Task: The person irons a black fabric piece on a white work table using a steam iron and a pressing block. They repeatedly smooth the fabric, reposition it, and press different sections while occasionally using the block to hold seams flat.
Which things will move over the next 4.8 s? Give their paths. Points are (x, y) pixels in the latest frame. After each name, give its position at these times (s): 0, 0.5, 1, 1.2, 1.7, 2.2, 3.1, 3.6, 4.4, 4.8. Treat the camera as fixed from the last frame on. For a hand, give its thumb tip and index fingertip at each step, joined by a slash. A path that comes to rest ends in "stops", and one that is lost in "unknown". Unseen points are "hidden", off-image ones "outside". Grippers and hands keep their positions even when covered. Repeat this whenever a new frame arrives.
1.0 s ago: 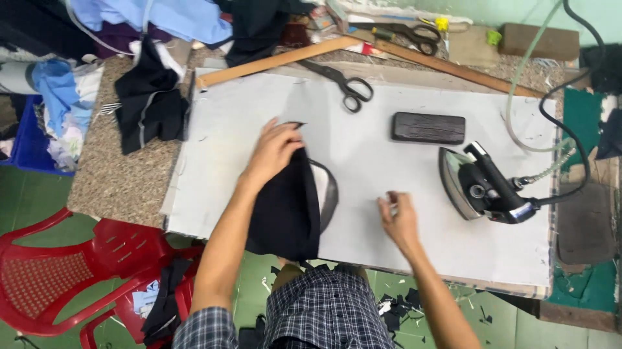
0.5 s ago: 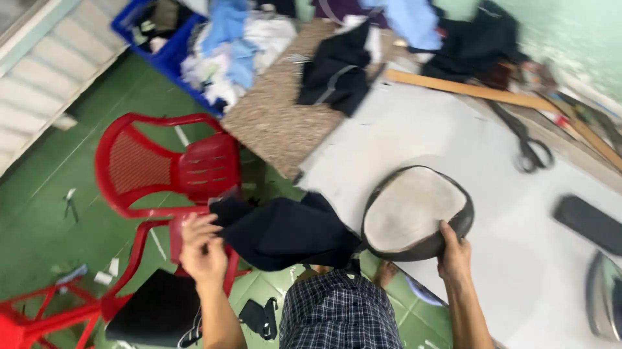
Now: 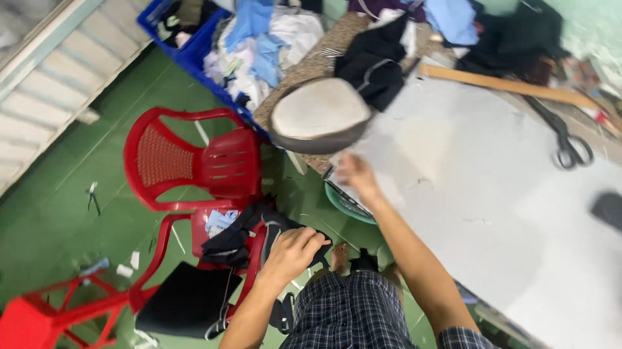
black fabric piece: (282, 231) (371, 242) (414, 287) (461, 320) outside (448, 312) (479, 239) (486, 240) (486, 240) (491, 248)
round white-topped pressing cushion: (320, 114) (295, 132) stops
left hand: (324, 238)/(319, 242) (350, 269)/(349, 269) (412, 316)/(406, 313) (450, 336)/(453, 336) outside (468, 245)/(466, 251) (430, 215)/(425, 189) (418, 216)/(413, 191) outside/(578, 332) outside/(588, 325)
right hand: (351, 154)/(345, 154) (474, 208)/(500, 208) (416, 216)/(431, 200) (571, 343)/(593, 343) outside outside (518, 295)/(541, 285) (587, 332)/(604, 322) outside outside

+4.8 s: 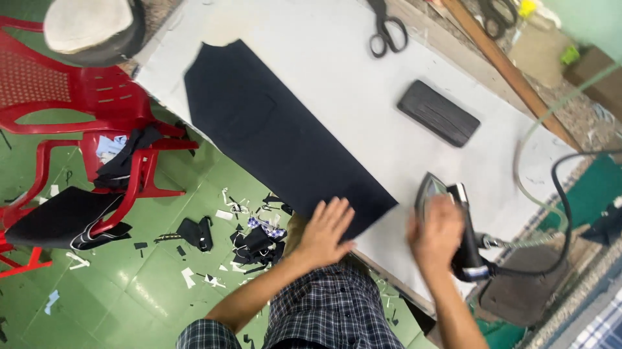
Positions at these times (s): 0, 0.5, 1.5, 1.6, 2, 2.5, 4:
steam iron: (449, 225) (443, 213) (460, 235) (467, 238) (467, 245) (423, 179) (280, 73)
dark rectangular pressing block: (438, 113) (438, 113) (434, 117) (416, 125) (375, 208) (374, 215) (374, 215)
left hand: (357, 241)/(352, 207) (258, 91)/(258, 67) (430, 135)/(446, 109) (415, 144)/(428, 115) (380, 226)/(376, 200) (270, 120)/(255, 96) (226, 79)/(215, 58)
right hand: (413, 208)/(434, 193) (336, 186)/(347, 167) (451, 226)/(472, 220) (460, 230)/(478, 224) (465, 232)/(476, 220) (420, 177)/(434, 150) (262, 61)/(278, 50)

